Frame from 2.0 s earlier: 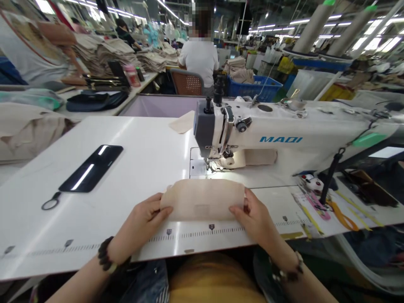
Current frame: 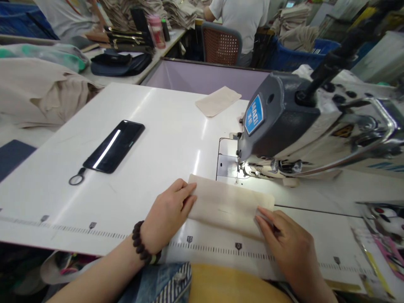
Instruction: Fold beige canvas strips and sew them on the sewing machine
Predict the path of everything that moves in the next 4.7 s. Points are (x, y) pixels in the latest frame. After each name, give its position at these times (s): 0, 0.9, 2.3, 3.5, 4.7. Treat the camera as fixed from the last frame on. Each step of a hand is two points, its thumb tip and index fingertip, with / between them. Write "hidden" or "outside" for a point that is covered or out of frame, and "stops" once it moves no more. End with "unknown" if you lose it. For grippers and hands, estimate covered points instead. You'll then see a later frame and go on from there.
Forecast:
beige canvas strip: (227, 207) (226, 204) (227, 204) (224, 205) (224, 181)
left hand: (194, 194)/(198, 188) (196, 196)/(196, 186) (197, 196)/(196, 187) (202, 196)/(209, 190) (222, 184)/(221, 165)
right hand: (262, 219)/(258, 211) (263, 215)/(258, 211) (265, 216)/(264, 207) (249, 213)/(241, 204) (253, 209)/(241, 202)

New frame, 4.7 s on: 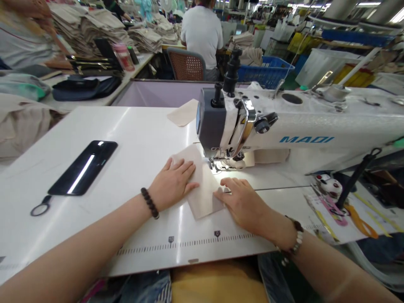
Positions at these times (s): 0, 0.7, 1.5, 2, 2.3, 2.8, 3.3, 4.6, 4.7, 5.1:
beige canvas strip: (198, 180) (201, 162) (200, 159) (195, 153) (194, 148) (187, 144) (177, 183) (175, 159) (174, 158) (173, 156)
left hand: (197, 183)/(195, 166) (209, 175)/(209, 168) (208, 174)/(208, 173) (209, 176)/(208, 180) (209, 170)/(210, 171) (209, 175)/(209, 172) (209, 197)/(208, 201) (204, 171)/(209, 167) (198, 168)/(203, 164) (166, 151)/(176, 134)
right hand: (225, 197)/(216, 195) (222, 183)/(214, 182) (223, 182)/(214, 179) (222, 180)/(213, 174) (223, 178)/(213, 171) (224, 178)/(215, 175) (225, 194)/(221, 197) (223, 178)/(215, 174) stops

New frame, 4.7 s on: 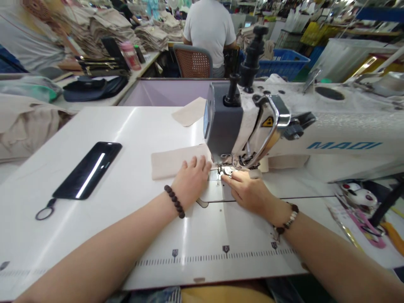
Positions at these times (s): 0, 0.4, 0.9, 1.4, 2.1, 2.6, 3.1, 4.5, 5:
beige canvas strip: (179, 161) (178, 161) (206, 176) (205, 161) (204, 158) (204, 157) (201, 150) (184, 177) (181, 163)
left hand: (205, 173)/(211, 168) (171, 156)/(181, 136) (217, 203)/(218, 192) (216, 186)/(218, 176) (217, 183)/(216, 177) (214, 189)/(218, 191) (217, 180)/(217, 177) (212, 193)/(217, 191) (213, 175)/(219, 171)
right hand: (232, 185)/(223, 179) (234, 187)/(223, 180) (232, 190)/(226, 189) (232, 188)/(225, 187) (233, 186)/(224, 184) (231, 193)/(224, 190) (231, 185)/(221, 176) (232, 193)/(225, 192) (232, 185)/(221, 177)

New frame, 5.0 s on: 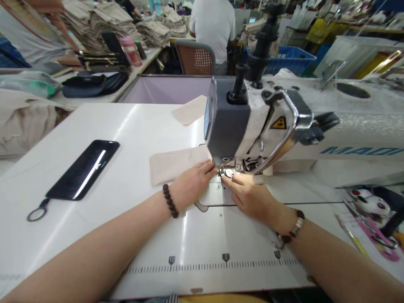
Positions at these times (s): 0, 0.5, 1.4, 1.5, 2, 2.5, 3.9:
beige canvas strip: (180, 164) (177, 163) (182, 131) stops
beige canvas strip: (289, 167) (289, 167) (277, 166) (277, 165) (324, 192) (262, 274) (201, 217)
left hand: (214, 177)/(220, 173) (202, 178)/(206, 178) (197, 167)/(200, 167) (198, 167)/(201, 167) (217, 203)/(228, 188) (204, 251)/(223, 262) (166, 218)/(174, 206)
right hand: (234, 188)/(222, 179) (234, 189)/(222, 179) (266, 170)/(266, 172) (268, 167)/(266, 172) (355, 221)/(334, 214) outside/(261, 285) (243, 218)/(237, 206)

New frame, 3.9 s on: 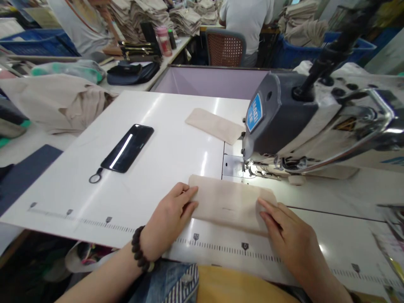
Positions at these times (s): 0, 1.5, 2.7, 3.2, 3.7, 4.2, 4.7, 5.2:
beige canvas strip: (229, 205) (229, 201) (225, 203) (228, 196) (235, 163) (236, 160) (236, 159) (234, 150)
left hand: (194, 200)/(200, 191) (198, 198)/(197, 190) (217, 208)/(207, 177) (225, 197)/(222, 178) (241, 182)/(239, 173) (240, 176)/(239, 169) (240, 181)/(238, 180) unknown
right hand: (266, 214)/(259, 202) (266, 207)/(257, 198) (234, 217)/(232, 196) (245, 212)/(237, 197) (250, 197)/(244, 189) (251, 191)/(245, 186) (252, 195)/(248, 192) (251, 185)/(246, 178)

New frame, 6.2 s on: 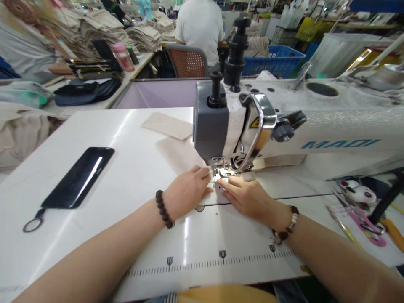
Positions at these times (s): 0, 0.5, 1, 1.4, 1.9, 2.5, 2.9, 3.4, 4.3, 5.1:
beige canvas strip: (184, 158) (176, 194) (176, 176) (175, 168) (171, 164) (195, 198) (201, 172) (199, 165) (197, 158) (172, 168)
left hand: (213, 192)/(211, 186) (214, 210)/(216, 213) (209, 190)/(215, 190) (209, 179)/(214, 179) (186, 170)/(195, 163) (197, 210)/(204, 202) (212, 189)/(212, 180) (211, 182)/(211, 181) unknown
right hand: (222, 191)/(219, 186) (223, 211)/(223, 207) (221, 194)/(218, 185) (221, 192)/(218, 181) (222, 192)/(218, 180) (223, 193)/(221, 188) (223, 200)/(221, 198) (221, 196)/(220, 191) (221, 193)/(218, 182) (222, 194)/(219, 187)

